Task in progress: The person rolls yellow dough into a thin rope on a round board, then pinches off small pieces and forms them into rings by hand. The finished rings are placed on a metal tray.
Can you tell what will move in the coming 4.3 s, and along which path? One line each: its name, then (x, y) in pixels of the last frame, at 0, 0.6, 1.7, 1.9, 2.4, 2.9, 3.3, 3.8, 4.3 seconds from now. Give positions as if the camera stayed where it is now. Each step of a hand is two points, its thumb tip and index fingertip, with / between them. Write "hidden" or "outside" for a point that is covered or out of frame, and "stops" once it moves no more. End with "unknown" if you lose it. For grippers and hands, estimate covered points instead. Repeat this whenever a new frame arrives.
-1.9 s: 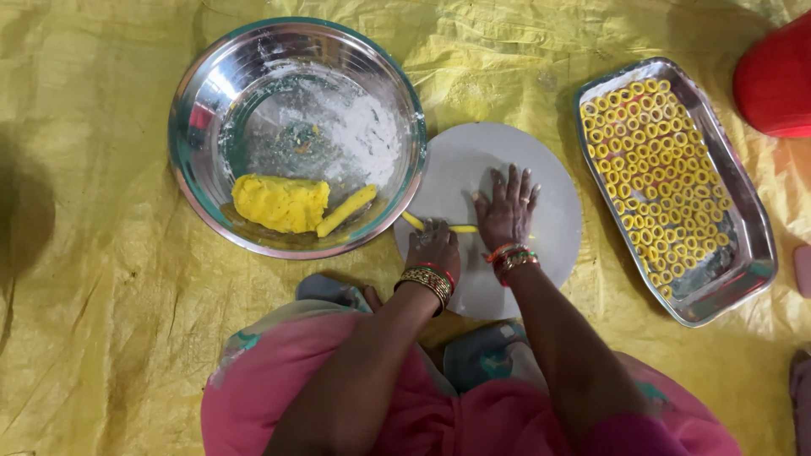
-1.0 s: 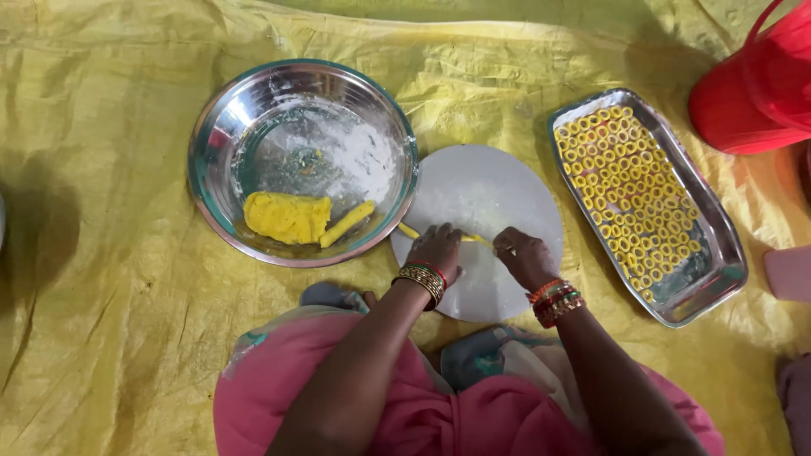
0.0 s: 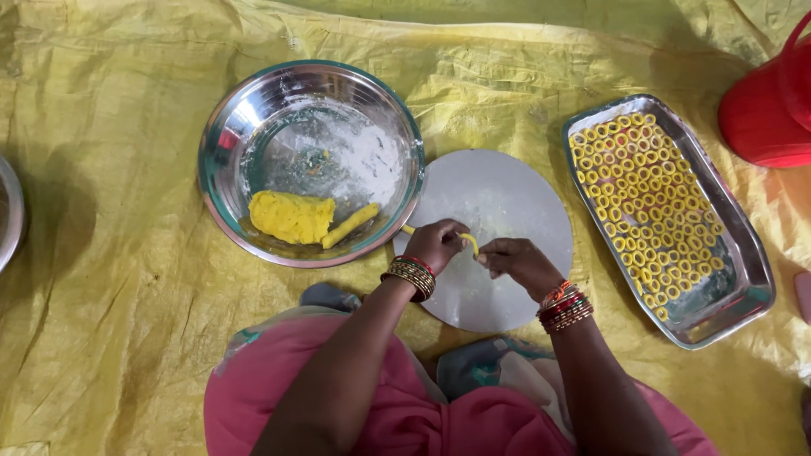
thin yellow dough rope: (446, 233) (431, 231) (455, 277) (458, 285) (413, 250) stops
small yellow dough ring: hidden hidden (489, 254) (457, 264) (411, 326) (528, 289) (506, 272) (490, 256) (487, 254)
left hand: (468, 242)/(466, 234) (467, 247)/(465, 232) (457, 233)/(458, 226) (463, 235)/(462, 225) (476, 253)/(477, 241) (515, 265)/(509, 248) (488, 257)/(494, 242) (484, 256)/(482, 251) (481, 243)/(479, 249)
right hand: (481, 258)/(478, 257) (475, 239)/(474, 233) (502, 249)/(489, 255) (472, 259)/(459, 260) (430, 313)/(421, 317) (538, 309)/(528, 298) (527, 273)/(514, 271) (504, 246)/(493, 258) (493, 261)/(493, 249)

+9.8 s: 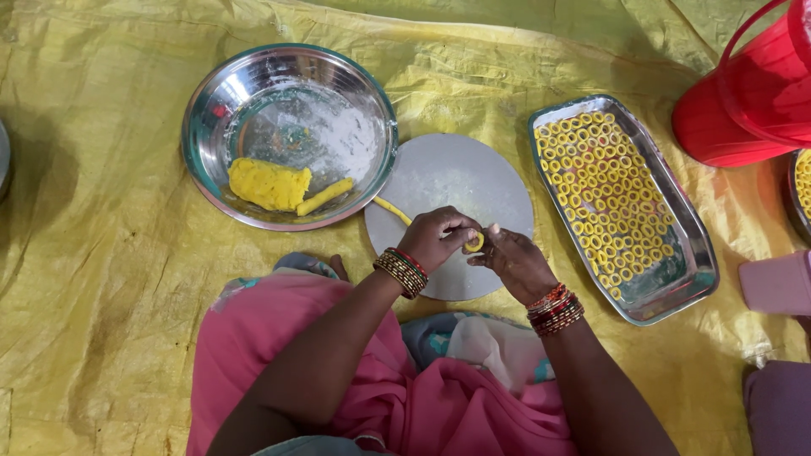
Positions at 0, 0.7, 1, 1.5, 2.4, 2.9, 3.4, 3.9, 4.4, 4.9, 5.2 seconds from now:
right hand: (492, 229)/(475, 236) (490, 231)/(478, 237) (487, 237)/(476, 236) (487, 235)/(477, 239) (487, 238)/(476, 240) (483, 241)/(478, 233) (485, 238)/(485, 231) (479, 240)/(481, 222) (475, 250)/(476, 237) stops

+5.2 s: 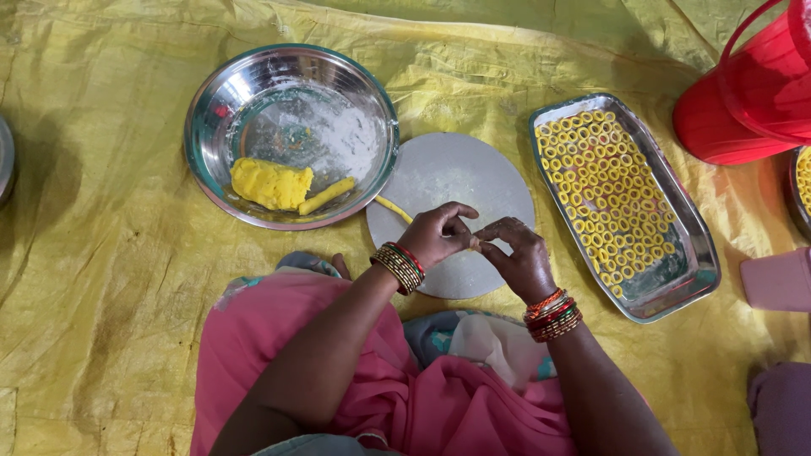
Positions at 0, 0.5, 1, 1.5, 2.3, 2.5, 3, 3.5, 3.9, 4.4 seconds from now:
left hand: (473, 241)/(475, 217) (473, 239)/(475, 216) (467, 239)/(474, 216) (471, 236)/(471, 225) (472, 233)/(467, 233) (476, 243)/(467, 233) (472, 240)/(468, 237) (474, 241)/(473, 236) (472, 238)/(474, 231) (472, 235)/(476, 230)
right hand: (474, 247)/(478, 237) (479, 244)/(477, 231) (474, 248)/(475, 237) (475, 244)/(480, 237) (477, 241)/(479, 230) (478, 239)/(481, 232) (489, 235)/(478, 241) (494, 233)/(479, 239) (490, 236)/(475, 238) (482, 245)/(473, 241)

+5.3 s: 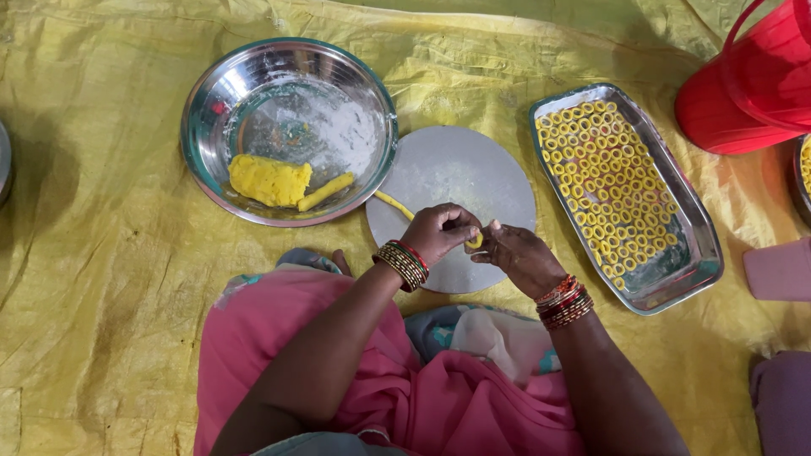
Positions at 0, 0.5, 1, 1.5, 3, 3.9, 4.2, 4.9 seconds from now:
right hand: (496, 225)/(479, 234) (492, 226)/(474, 233) (490, 232)/(475, 234) (488, 231)/(478, 236) (487, 233)/(482, 240) (494, 225)/(486, 226) (482, 238)/(482, 235) (491, 234)/(488, 225)

